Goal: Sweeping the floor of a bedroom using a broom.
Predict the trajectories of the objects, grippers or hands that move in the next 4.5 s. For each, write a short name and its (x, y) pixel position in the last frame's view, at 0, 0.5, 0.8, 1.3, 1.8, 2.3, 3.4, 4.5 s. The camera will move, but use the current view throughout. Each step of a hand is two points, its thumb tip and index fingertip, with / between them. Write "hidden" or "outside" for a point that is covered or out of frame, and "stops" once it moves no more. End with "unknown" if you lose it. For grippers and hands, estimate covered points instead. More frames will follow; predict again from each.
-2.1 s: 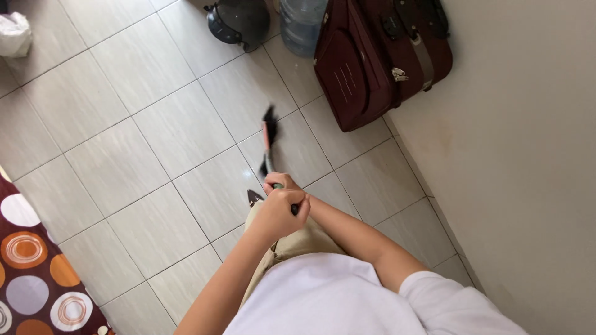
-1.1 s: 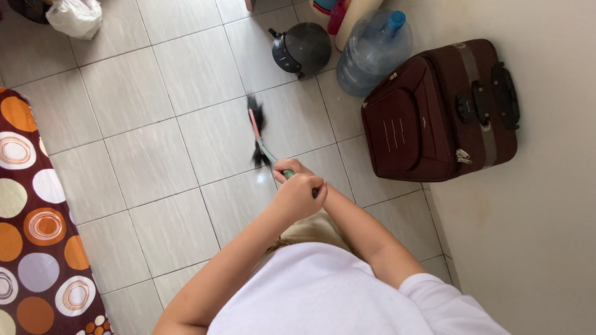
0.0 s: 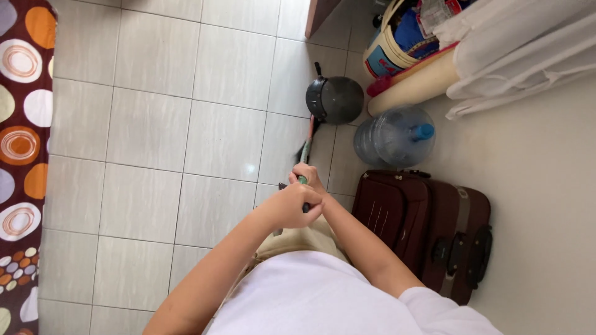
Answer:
broom with green handle and black bristles: (305, 153) (269, 141) (263, 160) (228, 197) (218, 257) (198, 303) (203, 226) (168, 316)
left hand: (321, 213)/(315, 216) (315, 211)/(308, 214) (303, 212)/(295, 222) (250, 272)/(246, 287) (239, 331)/outside (249, 281)/(246, 292) (250, 216)/(252, 228) (217, 301)/(219, 310)
right hand: (288, 175)/(299, 178) (270, 172)/(283, 174) (267, 185)/(278, 186) (241, 231)/(247, 228) (246, 278)/(247, 268) (246, 280)/(249, 273) (244, 220)/(250, 213) (208, 293)/(200, 292)

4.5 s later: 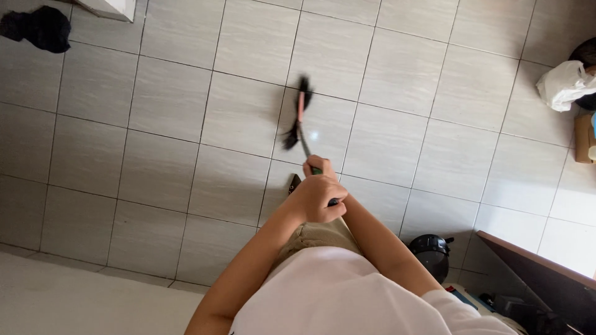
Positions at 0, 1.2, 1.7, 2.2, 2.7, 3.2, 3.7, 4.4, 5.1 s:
broom with green handle and black bristles: (303, 138) (446, 83) (465, 3) (527, 32) outside outside outside outside outside
left hand: (338, 206)/(328, 206) (442, 121)/(435, 121) (486, 47)/(472, 45) (506, 15)/(497, 16) outside outside outside outside outside
right hand: (305, 167)/(308, 160) (405, 117)/(408, 122) (419, 46)/(423, 59) (450, 52)/(453, 58) outside (513, 19)/(517, 22) (585, 27)/(587, 33) outside outside

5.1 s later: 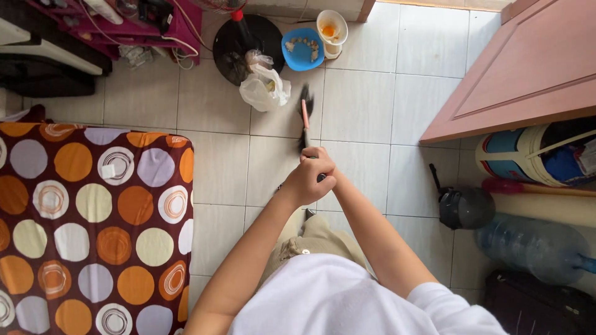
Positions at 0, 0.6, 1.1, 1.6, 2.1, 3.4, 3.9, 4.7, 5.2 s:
broom with green handle and black bristles: (306, 133) (303, 117) (316, 134) (365, 177) (375, 212) (389, 158) (371, 136) (381, 187) (379, 146)
left hand: (332, 179)/(328, 179) (300, 163)/(297, 165) (306, 162)/(301, 164) (325, 216)/(320, 213) (341, 253)/(335, 246) (334, 205)/(330, 198) (331, 179)/(327, 175) (326, 241)/(323, 234) (334, 213)/(330, 207)
right hand: (304, 157)/(313, 156) (288, 146)/(295, 149) (292, 156)/(296, 159) (308, 186)/(319, 193) (335, 209)/(336, 219) (345, 164)/(343, 171) (343, 146)/(340, 155) (342, 193)/(339, 198) (343, 160)/(349, 162)

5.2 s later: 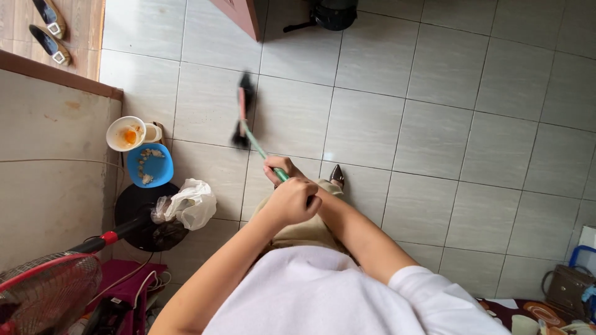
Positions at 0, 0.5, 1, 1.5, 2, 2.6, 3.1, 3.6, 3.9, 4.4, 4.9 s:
broom with green handle and black bristles: (250, 136) (421, 102) (357, 71) (457, 42) (343, 23) (289, 19) outside outside (203, 55) (196, 73) (158, 59)
left hand: (315, 198)/(309, 200) (443, 163)/(442, 164) (427, 106)/(419, 115) (480, 70)/(473, 75) (378, 48)/(375, 57) (332, 35)/(327, 45) outside outside outside (237, 4)/(243, 15) (194, 63)/(202, 66)
right hand: (264, 169)/(266, 162) (392, 137)/(399, 140) (354, 106)/(358, 103) (418, 87)/(425, 81) (328, 81)/(337, 80) (288, 66)/(298, 67) (242, 24)/(246, 23) (223, 25)/(222, 19) (264, 81)/(262, 69) (243, 76)/(241, 69) (228, 104)/(224, 97)

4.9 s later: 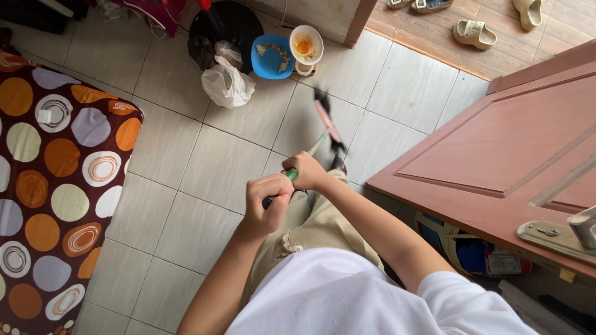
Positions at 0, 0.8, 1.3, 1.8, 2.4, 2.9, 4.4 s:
broom with green handle and black bristles: (320, 140) (388, 70) (432, 36) (435, 30) outside outside outside
left hand: (286, 195)/(284, 198) (390, 105)/(383, 111) (420, 76)/(414, 79) (435, 73)/(430, 75) (434, 12)/(426, 12) outside outside
right hand: (283, 177)/(292, 175) (350, 121)/(357, 122) (378, 92)/(386, 93) (386, 83)/(394, 84) (381, 41)/(387, 45) (392, 0)/(397, 8) outside/(475, 2)

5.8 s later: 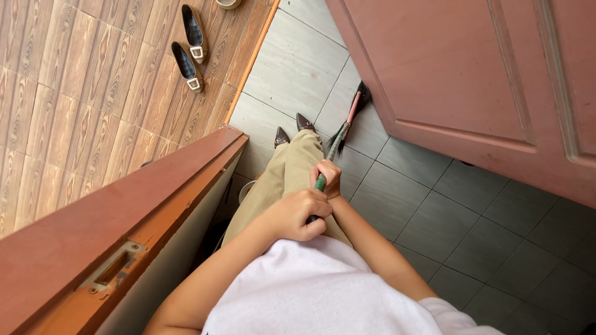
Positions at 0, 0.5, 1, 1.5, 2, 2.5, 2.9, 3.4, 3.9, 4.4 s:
broom with green handle and black bristles: (340, 137) (331, 141) (281, 107) (288, 66) (263, 3) outside (357, 54) (319, 49) (382, 162) (287, 100)
left hand: (318, 223)/(313, 221) (309, 218)/(303, 215) (284, 216)/(279, 212) (311, 198)/(299, 194) (356, 135)/(346, 134) (344, 84)/(329, 87) (353, 116)/(342, 118) (360, 169)/(352, 165) (365, 234)/(349, 227) (312, 193)/(306, 197)
right hand: (312, 166)/(320, 172) (309, 165)/(317, 171) (268, 149)/(275, 157) (279, 117)/(285, 125) (282, 71)/(286, 79) (284, 35)/(288, 41) (320, 94)/(331, 101) (305, 109)/(312, 116) (341, 170)/(347, 181) (273, 135)/(276, 139)

